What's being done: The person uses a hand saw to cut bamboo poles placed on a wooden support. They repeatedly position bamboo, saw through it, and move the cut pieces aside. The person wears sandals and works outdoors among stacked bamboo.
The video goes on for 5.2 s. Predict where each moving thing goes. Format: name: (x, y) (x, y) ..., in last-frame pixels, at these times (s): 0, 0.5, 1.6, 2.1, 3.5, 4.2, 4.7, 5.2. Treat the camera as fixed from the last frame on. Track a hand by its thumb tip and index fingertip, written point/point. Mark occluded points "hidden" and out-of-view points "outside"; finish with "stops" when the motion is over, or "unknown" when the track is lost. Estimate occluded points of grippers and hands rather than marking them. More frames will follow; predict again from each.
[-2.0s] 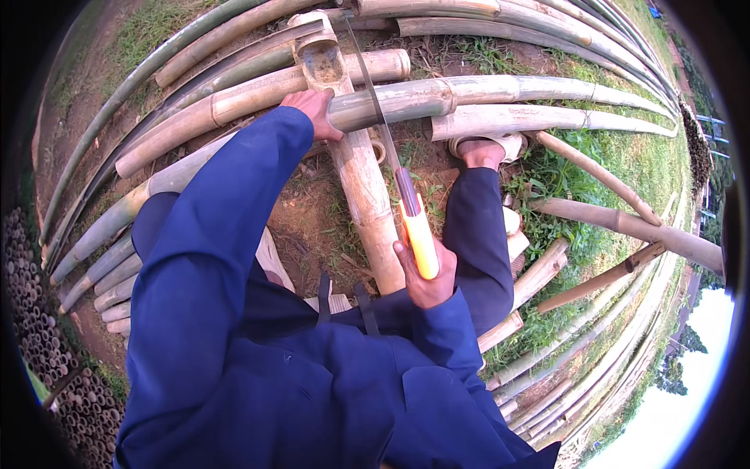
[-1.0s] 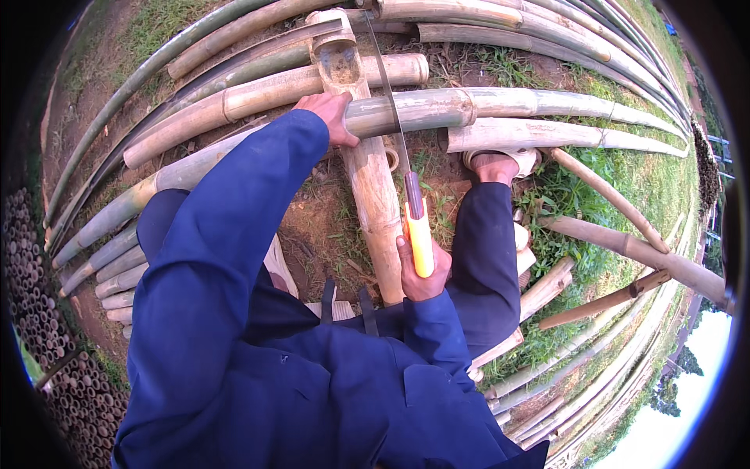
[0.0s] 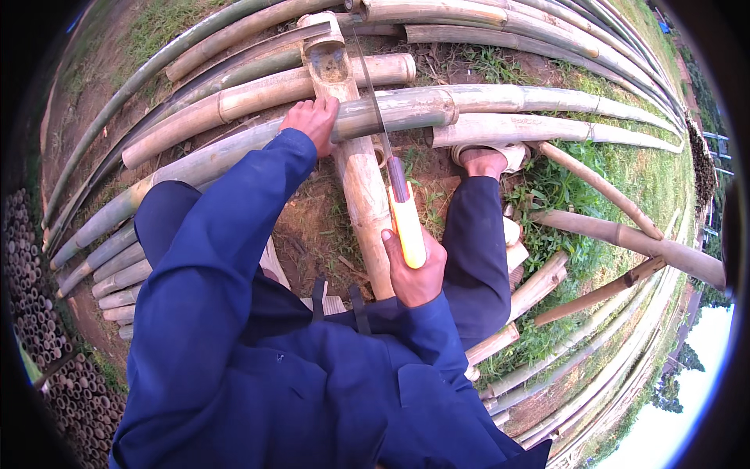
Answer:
hand saw with orange-yellow handle: (389, 152) (410, 213) (413, 210) (400, 148) (420, 215) (399, 139) (404, 154) (394, 120)
thick grey-green bamboo pole with yellow patch: (152, 185) (151, 171) (151, 179) (154, 172) stops
left hand: (332, 142)/(328, 110) (328, 132)/(333, 92) (326, 130)/(323, 96) (328, 131)/(327, 95) (326, 123)/(325, 87) (329, 125)/(329, 91) (329, 121)/(334, 82) (322, 122)/(318, 86)
right hand: (389, 235)/(396, 224) (416, 304)/(421, 298) (425, 296)/(428, 278) (407, 225)/(412, 219) (427, 298)/(433, 276) (412, 226)/(414, 221) (415, 239)/(418, 230) (402, 206)/(407, 200)

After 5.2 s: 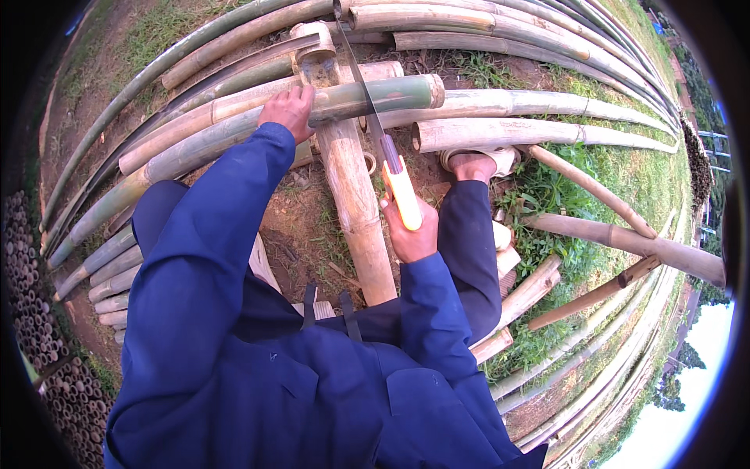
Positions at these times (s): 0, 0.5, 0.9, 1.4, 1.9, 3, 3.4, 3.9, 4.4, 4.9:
hand saw with orange-yellow handle: (379, 127) (383, 120) (393, 178) (396, 194) (400, 203) (395, 172) (379, 148) (369, 155) (385, 192) (571, 304)
thick grey-green bamboo pole with yellow patch: (146, 176) (149, 174) (149, 174) (149, 175) (142, 182) (142, 182) (133, 178) (120, 189) (127, 189) (135, 193)
short hollow bamboo piece: hidden hidden hidden hidden hidden (405, 115) (411, 112) (406, 112) (371, 87) (371, 87)
left hand: (311, 130)/(307, 95) (314, 133)/(310, 99) (314, 137)/(312, 102) (308, 132)/(311, 95) (306, 130)/(309, 94) (297, 136)/(304, 99) (295, 136)/(309, 106) (295, 133)/(308, 106) (294, 135)/(304, 105) (306, 143)/(312, 104)
right hand: (388, 212)/(393, 206) (384, 194)/(388, 196) (403, 254)/(408, 246) (407, 269)/(412, 256) (407, 281)/(410, 270) (377, 250)/(384, 237) (368, 220)/(376, 206) (363, 235)/(368, 225) (384, 273)/(391, 259) (514, 380)/(506, 386)

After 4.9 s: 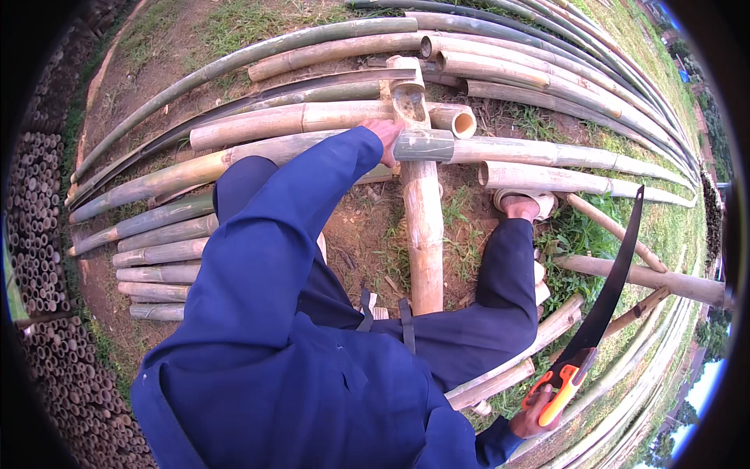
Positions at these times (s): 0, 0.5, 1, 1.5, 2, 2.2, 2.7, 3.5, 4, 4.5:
hand saw with orange-yellow handle: (599, 317) (570, 356) (551, 372) (514, 373) hidden hidden hidden hidden hidden hidden
thick grey-green bamboo pole with yellow patch: (217, 164) (210, 171) (199, 148) (228, 153) (176, 169) (197, 166) (223, 147) (214, 164) (214, 183) (189, 185)
left hand: (387, 160)/(396, 127) (371, 153)/(385, 122) (347, 125)/(357, 93) (344, 141)/(357, 105) (301, 121)/(292, 90) (241, 155)/(250, 158) (214, 198)/(222, 202) (189, 163)/(200, 169) (192, 181)/(200, 190) (166, 188)/(161, 195)
right hand: (550, 384)/(542, 391) (524, 406)/(533, 402) (508, 416)/(514, 413) (486, 394)/(491, 392) (477, 377)/(486, 368) (546, 334)/(550, 326) (440, 129)/(452, 136) (443, 128)/(441, 145) (438, 144)/(439, 158) (393, 138)/(400, 142)

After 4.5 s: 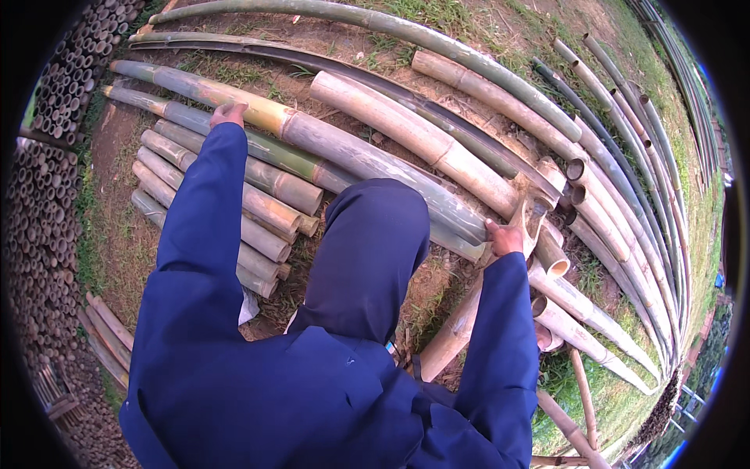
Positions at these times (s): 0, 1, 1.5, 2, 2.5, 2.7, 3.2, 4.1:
thick grey-green bamboo pole with yellow patch: (279, 120) (282, 120) (274, 124) (279, 127) (274, 127) (275, 129) (293, 111) (293, 111)
short split bamboo strip: (305, 120) (305, 120) (330, 128) (354, 137) (377, 146) (376, 132) (385, 110) (390, 120)
left hand: (248, 101)/(237, 102) (397, 154)/(387, 154) (395, 169)/(396, 169) (384, 170)/(388, 167) (402, 164)/(409, 144) (401, 147)/(420, 136) (449, 140)/(494, 143) (496, 206)/(511, 166)
right hand: (495, 221)/(495, 225) (470, 213)/(467, 223) (472, 228)/(467, 237) (469, 236)/(465, 244) (470, 236)/(467, 243) (471, 236)/(468, 242) (497, 232)/(500, 226) (522, 314)/(565, 310)

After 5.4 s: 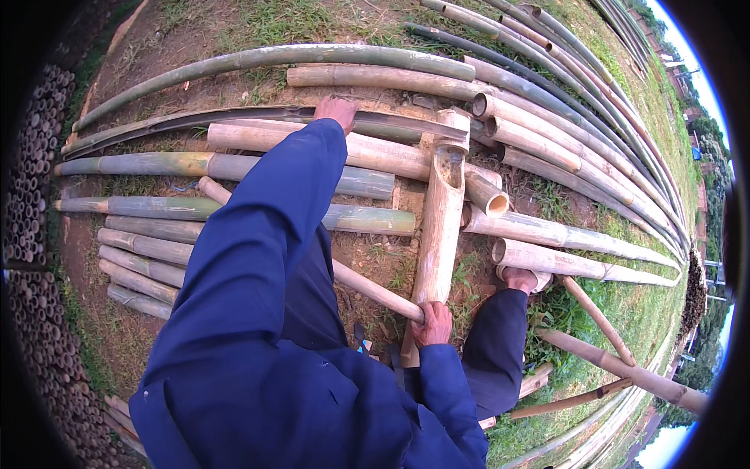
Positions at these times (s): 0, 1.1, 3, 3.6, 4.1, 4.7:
grey bamboo pole with green band: (206, 210) (206, 210) (221, 208) (223, 184) (255, 159) (275, 77)
short split bamboo strip: (322, 263) (255, 255) stops
long split bamboo strip: (258, 114) (172, 172) (235, 291) stops
left hand: (351, 122)/(353, 112) (236, 167)/(227, 148) (243, 224)/(237, 222) (182, 177)/(196, 177) (206, 152)/(216, 154) (245, 92)/(240, 92)
right hand: (414, 323)/(420, 306) (464, 210)/(467, 202) (418, 220)/(426, 224) (467, 203)/(466, 201) (520, 237)/(517, 234) (500, 159)/(504, 161)

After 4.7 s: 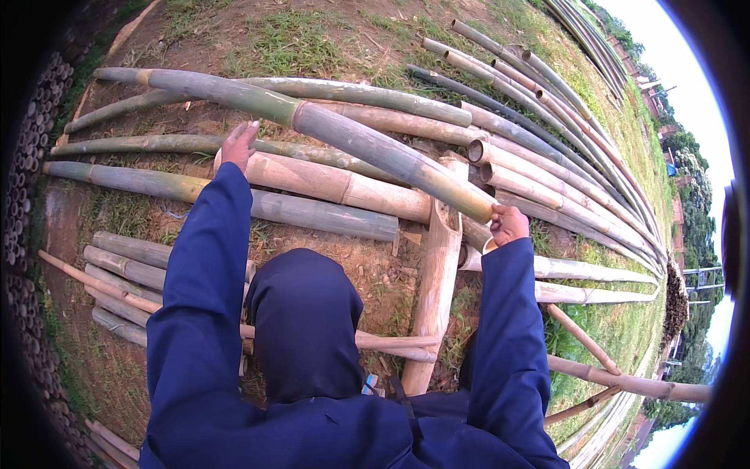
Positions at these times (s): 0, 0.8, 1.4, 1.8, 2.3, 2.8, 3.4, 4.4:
thick grey-green bamboo pole with yellow patch: (202, 190) (202, 190) (199, 202) (237, 198) (295, 212) (312, 92) (332, 72) (332, 72)
grey bamboo pole with green band: (279, 109) (332, 58) stops
left hand: (254, 123)/(246, 122) (253, 229)/(241, 209) (194, 228)/(187, 228) (176, 184)/(193, 186) (226, 180)/(229, 179) (275, 136)/(258, 113) (255, 231)/(256, 226) (221, 295)/(216, 260)
right hand: (493, 203)/(497, 205) (430, 184)/(429, 182) (398, 230)/(398, 240) (497, 245)/(493, 248) (532, 297)/(525, 296) (504, 189)/(506, 189) (460, 178)/(457, 165) (469, 243)/(496, 227)

